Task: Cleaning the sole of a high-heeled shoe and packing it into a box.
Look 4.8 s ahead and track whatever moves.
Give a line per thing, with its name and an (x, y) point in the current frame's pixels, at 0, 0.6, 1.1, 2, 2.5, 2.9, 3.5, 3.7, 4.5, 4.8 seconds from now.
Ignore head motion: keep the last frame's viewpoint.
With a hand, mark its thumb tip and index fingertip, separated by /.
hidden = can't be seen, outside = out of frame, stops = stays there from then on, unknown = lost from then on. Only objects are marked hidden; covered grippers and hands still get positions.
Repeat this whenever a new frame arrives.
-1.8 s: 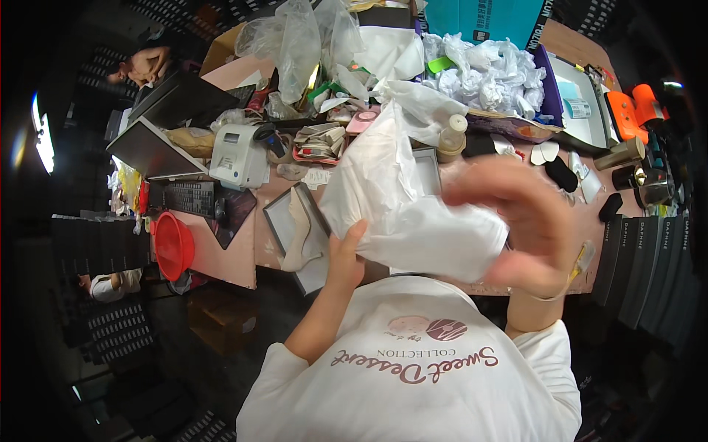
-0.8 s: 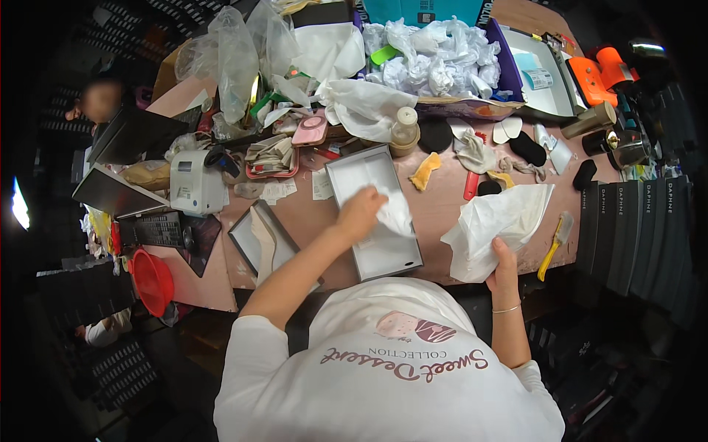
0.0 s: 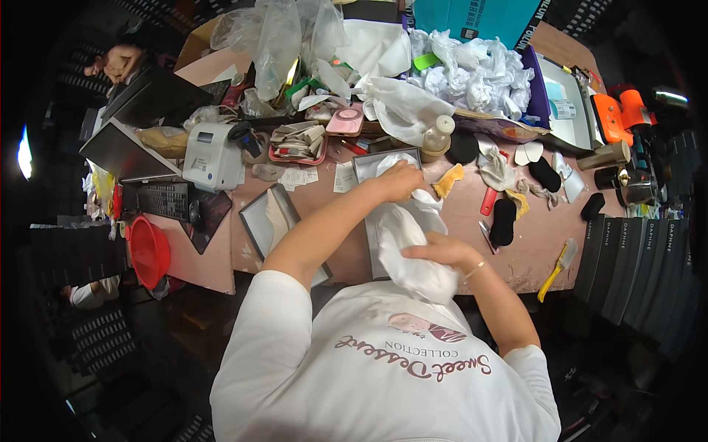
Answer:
shoe wrapped in white dust bag: (412, 252) (390, 221) (394, 227) stops
beige high-heeled shoe: (277, 219) (277, 219) (279, 225) (284, 237) (276, 254) (271, 275) (353, 278) (385, 284) (361, 231) (266, 264)
white dust bag: hidden hidden (308, 238) (206, 285) (231, 252) (243, 247) (284, 282) (340, 268) (368, 240) (277, 273)
white tissue sheet: (412, 188) (399, 214) stops
left hand: (406, 197)/(420, 195) (379, 216)/(394, 197) (268, 235)/(277, 225) (187, 280)/(189, 272) (212, 239)/(222, 249) (236, 258)/(234, 270) (303, 262)/(303, 249) (335, 295)/(335, 282) (338, 321)/(345, 290) (272, 278)/(250, 241)
right hand: (405, 254)/(407, 251) (413, 256)/(418, 224) (332, 255)/(332, 241) (288, 255)/(297, 239) (301, 284)/(298, 261) (290, 279)/(286, 273) (387, 265)/(357, 278) (403, 272)/(372, 273) (338, 265)/(333, 239) (352, 306)/(335, 285)

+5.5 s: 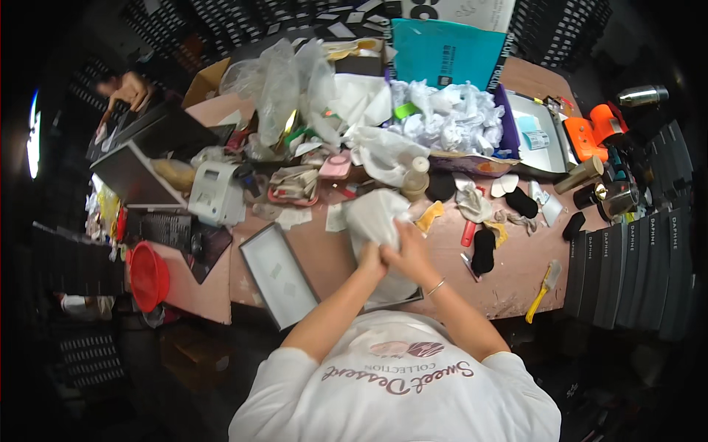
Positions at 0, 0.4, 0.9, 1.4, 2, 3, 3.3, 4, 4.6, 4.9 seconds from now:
beige high-heeled shoe: (378, 230) (368, 247) (369, 253) stops
white dust bag: (378, 234) (367, 250) stops
crumpled white stuffing paper: (451, 117) (451, 117) (451, 117) (454, 98) (451, 106) (442, 97) stops
left hand: (378, 233)/(383, 229) (391, 256)/(386, 254) (381, 219)/(378, 199) (418, 167)/(424, 154) (418, 141)/(418, 138) (423, 165)/(426, 158) (424, 168)/(424, 145) (415, 168)/(417, 151) (414, 164)/(414, 154) (416, 161)/(418, 154)
right hand: (386, 250)/(398, 222) (434, 202)/(431, 190) (421, 152)/(408, 140) (440, 135)/(441, 120) (439, 160)/(425, 155) (451, 132)/(451, 131) (450, 132)/(448, 129) stops

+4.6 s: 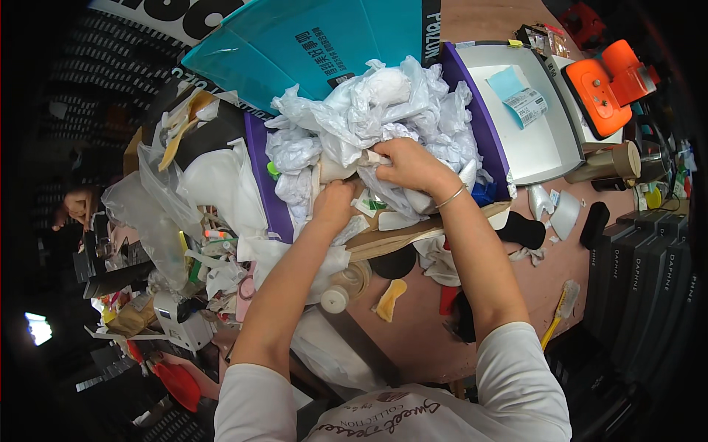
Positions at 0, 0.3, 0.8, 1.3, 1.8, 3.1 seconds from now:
gray shoebox lid: (300, 396) (300, 396) (300, 396) (300, 396) (300, 396) (332, 394)
crumpled white stuffing paper: (354, 122) (355, 119) (351, 122) (377, 145) (368, 175) (302, 274)
small white and green sachet: (371, 203) (371, 203) (371, 204) (356, 213) (314, 385) hidden
left hand: (355, 212)/(351, 197) (356, 210)/(357, 193) (364, 215)/(357, 202) (353, 210)/(345, 200) (320, 356)/(318, 334) (320, 429)/(325, 413)
right hand: (381, 172)/(378, 158) (381, 172)/(379, 161) (382, 176)/(379, 164) (450, 143)/(430, 141) (450, 212)/(455, 182) (369, 402)/(375, 377)

